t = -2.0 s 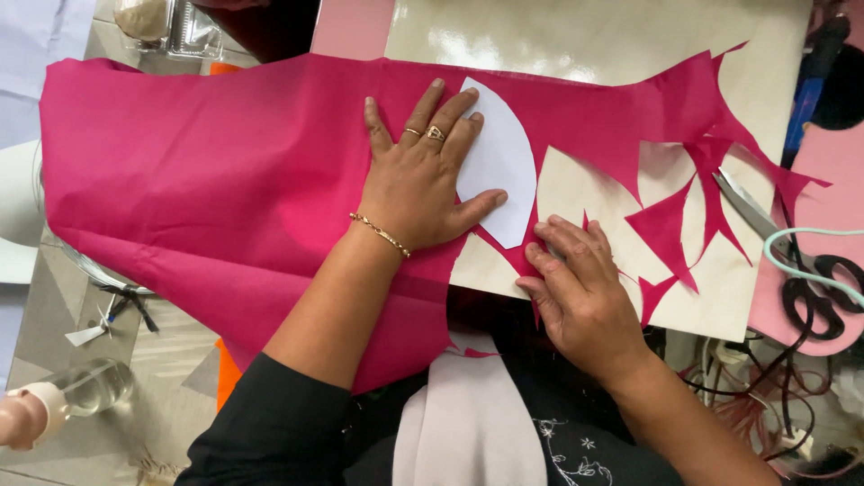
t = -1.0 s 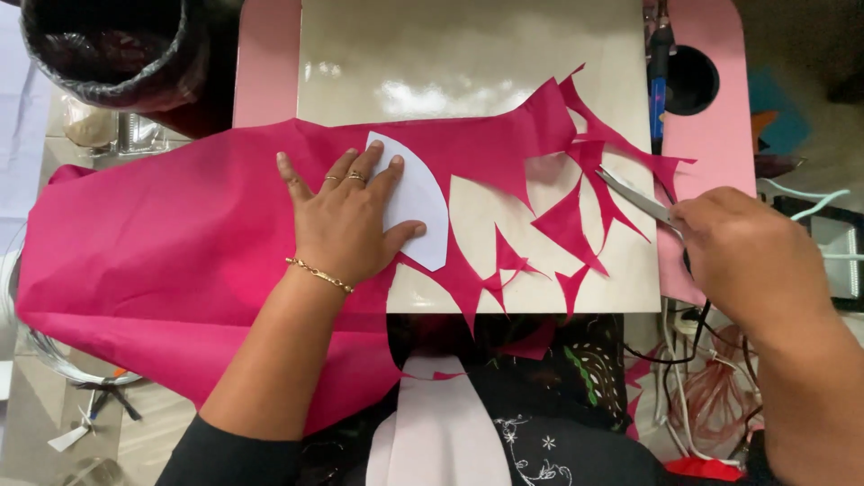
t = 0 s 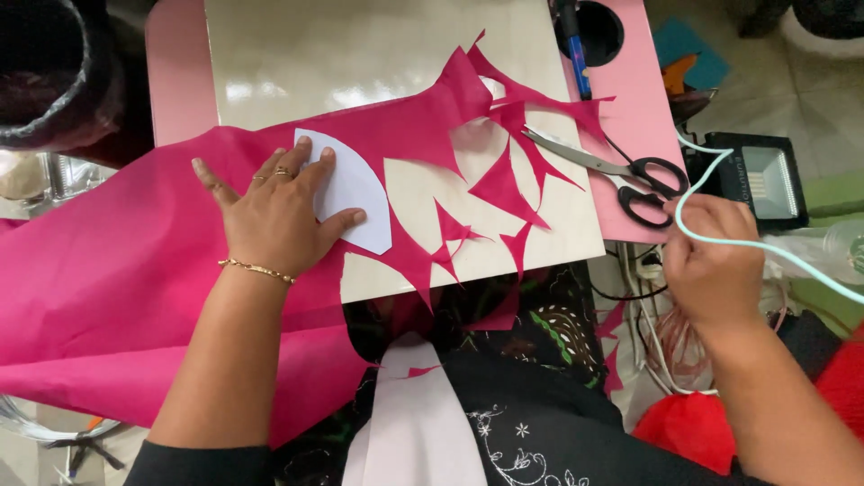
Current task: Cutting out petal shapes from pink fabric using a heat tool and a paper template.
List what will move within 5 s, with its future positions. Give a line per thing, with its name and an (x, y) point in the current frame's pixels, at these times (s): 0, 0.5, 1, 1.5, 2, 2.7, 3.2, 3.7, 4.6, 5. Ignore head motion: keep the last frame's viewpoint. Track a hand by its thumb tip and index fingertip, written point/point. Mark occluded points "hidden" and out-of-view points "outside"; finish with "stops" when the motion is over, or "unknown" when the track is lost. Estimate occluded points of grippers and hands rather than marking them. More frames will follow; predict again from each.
black-handled scissors: (614, 170) (614, 170) (616, 183) (586, 325) (465, 373) (449, 360) (436, 329) (464, 313) (414, 203) (398, 190)
left hand: (362, 213)/(326, 152) (361, 215)/(325, 155) (358, 217)/(324, 157) (355, 218)/(323, 158) (353, 213)/(322, 151) (351, 206)/(321, 145) (353, 206)/(323, 145) (352, 206)/(321, 145) (347, 208)/(320, 149) (345, 209)/(318, 150)
right hand: (687, 224)/(664, 209) (699, 201)/(693, 192) (639, 226)/(638, 205) (617, 394)/(609, 331) (512, 423)/(449, 394) (447, 387)/(432, 369) (421, 350)/(424, 345) (461, 329)/(448, 336) (389, 207)/(421, 240) (367, 209)/(414, 230)

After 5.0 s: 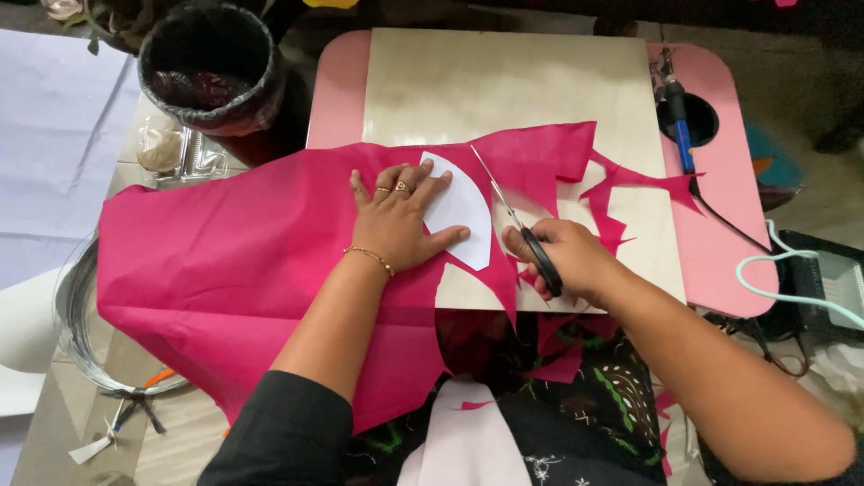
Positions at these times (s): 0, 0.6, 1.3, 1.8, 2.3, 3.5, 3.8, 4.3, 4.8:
black-handled scissors: (517, 223) (514, 216) (527, 210) (607, 295) (674, 347) (637, 266) stops
blue and black soldering iron: (678, 116) (678, 116) (678, 116) (678, 116) (678, 116) (675, 109) (677, 111) (754, 204) (579, 189)
jagged pink fabric scrap: (583, 165) (583, 165) (583, 163) (575, 255) (576, 386) stops
left hand: (465, 231)/(448, 178) (464, 231)/(447, 180) (465, 232)/(448, 180) (466, 232)/(446, 179) (465, 233)/(447, 179) (465, 238)/(450, 195) stops
right hand: (495, 232)/(523, 261) (490, 227)/(518, 246) (508, 223)/(537, 236) (588, 346)/(645, 337) (646, 413)/(677, 410) (683, 135)/(708, 122) (680, 141)/(697, 129) (764, 244)/(748, 218) (557, 233)/(569, 221)

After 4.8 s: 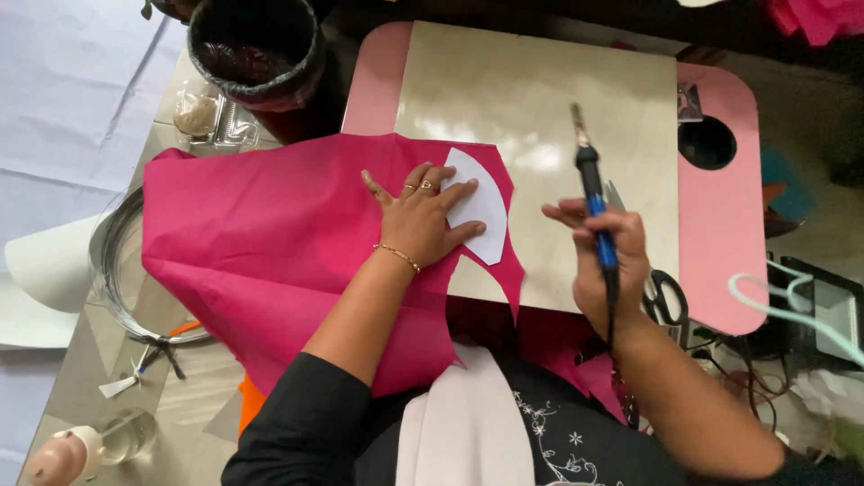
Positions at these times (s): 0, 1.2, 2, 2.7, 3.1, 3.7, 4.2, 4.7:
black-handled scissors: (653, 290) (653, 290) (653, 290) (653, 290) (653, 290) (653, 290) (653, 290) (625, 247)
blue and black soldering iron: (594, 196) (545, 127) (530, 131) (529, 128) (531, 126) (532, 129) (548, 130) (699, 170)
large pink fabric sheet: (311, 243) (311, 243) (311, 243) (311, 243) (311, 243) (312, 235) (325, 233) (330, 205)
white paper petal template: (477, 205) (477, 205) (477, 205) (477, 205) (477, 205) (471, 207) (472, 202) (499, 190)
left hand: (478, 224)/(475, 187) (438, 234)/(449, 200) (422, 236)/(436, 204) (422, 236)/(436, 203) (427, 236)/(440, 206) (438, 229)/(447, 194) (472, 233)/(470, 191) (491, 216)/(499, 172)
right hand: (569, 233)/(581, 224) (483, 178)/(522, 157) (473, 182)/(505, 162) (474, 180)/(504, 159) (472, 179)/(504, 161) (478, 180)/(505, 166) (492, 177)/(521, 168) (629, 219)/(662, 215)

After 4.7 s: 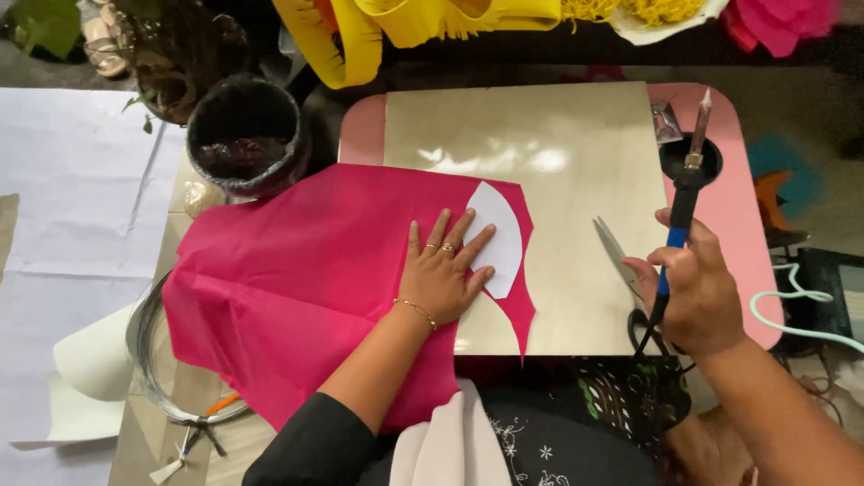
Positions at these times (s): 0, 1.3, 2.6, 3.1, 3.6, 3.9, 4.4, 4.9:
black-handled scissors: (629, 281) (725, 254) stops
blue and black soldering iron: (682, 216) (726, 225) hidden hidden outside (751, 339) (634, 208) (576, 197)
left hand: (490, 271)/(491, 228) (492, 269)/(487, 222) (495, 257)/(492, 222) (497, 254)/(495, 222) (495, 261)/(491, 230) (492, 261)/(488, 227) (496, 263)/(495, 213) (498, 263)/(494, 201)
right hand: (624, 266)/(654, 261) (683, 260)/(697, 258) unknown

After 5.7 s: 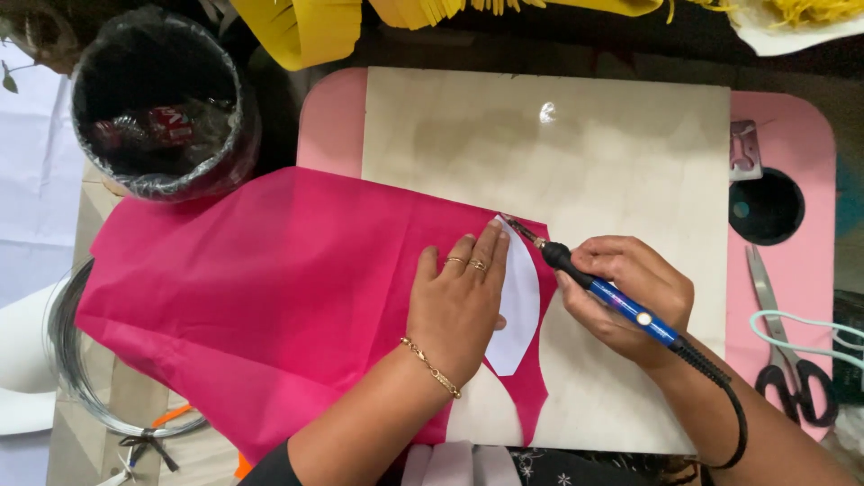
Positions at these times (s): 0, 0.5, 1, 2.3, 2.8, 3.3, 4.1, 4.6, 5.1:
blue and black soldering iron: (591, 282) (587, 284) (591, 292) (596, 299) (601, 304) (610, 316) (616, 327) (616, 337) (616, 349)
left hand: (497, 322)/(499, 235) (498, 321)/(501, 237) (499, 320)/(501, 237) (499, 342)/(502, 238) (500, 342)/(503, 236) (499, 342)/(504, 233) (499, 341)/(519, 253) (496, 341)/(517, 256) (499, 340)/(523, 263)
right hand: (562, 267)/(574, 263) (559, 264)/(570, 265) (560, 276)/(575, 274) (566, 287)/(580, 279) (575, 292)/(585, 286) (584, 304)/(592, 299) (588, 315)/(601, 309) (588, 325)/(603, 319) (589, 337)/(603, 333)

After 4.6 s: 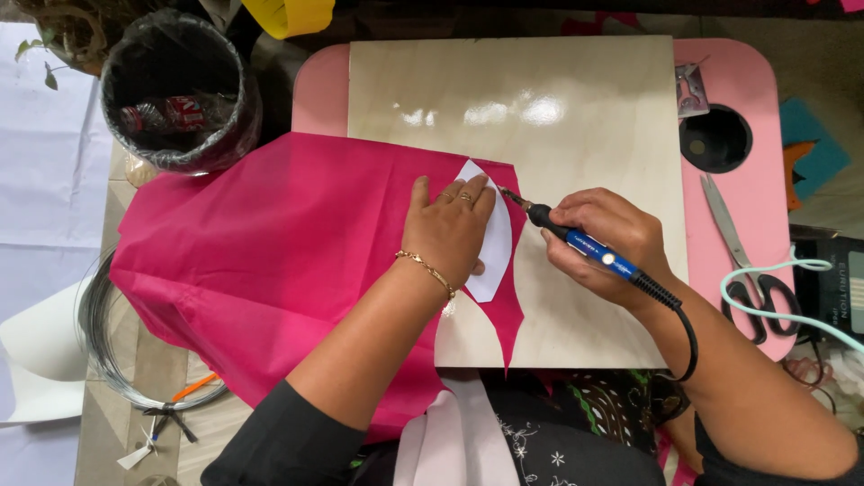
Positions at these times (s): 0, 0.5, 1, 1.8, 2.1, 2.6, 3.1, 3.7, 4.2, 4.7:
blue and black soldering iron: (566, 234) (566, 244) (566, 254) (567, 268) (565, 274) (563, 285) (559, 296) (557, 305) (554, 314) (550, 323)
left hand: (475, 272)/(487, 193) (476, 269)/(492, 198) (475, 270)/(496, 206) (483, 286)/(498, 206) (483, 286)/(498, 206) (485, 286)/(502, 213) (486, 286)/(503, 215) (487, 286)/(503, 224) stops
right hand: (541, 227)/(553, 219) (542, 236)/(554, 231) (543, 246)/(555, 239) (546, 260)/(558, 251) (543, 265)/(556, 259) (543, 274)/(553, 269) (542, 283)/(552, 281) (539, 291)/(550, 289) (538, 298)/(548, 296) (534, 309)/(544, 309)

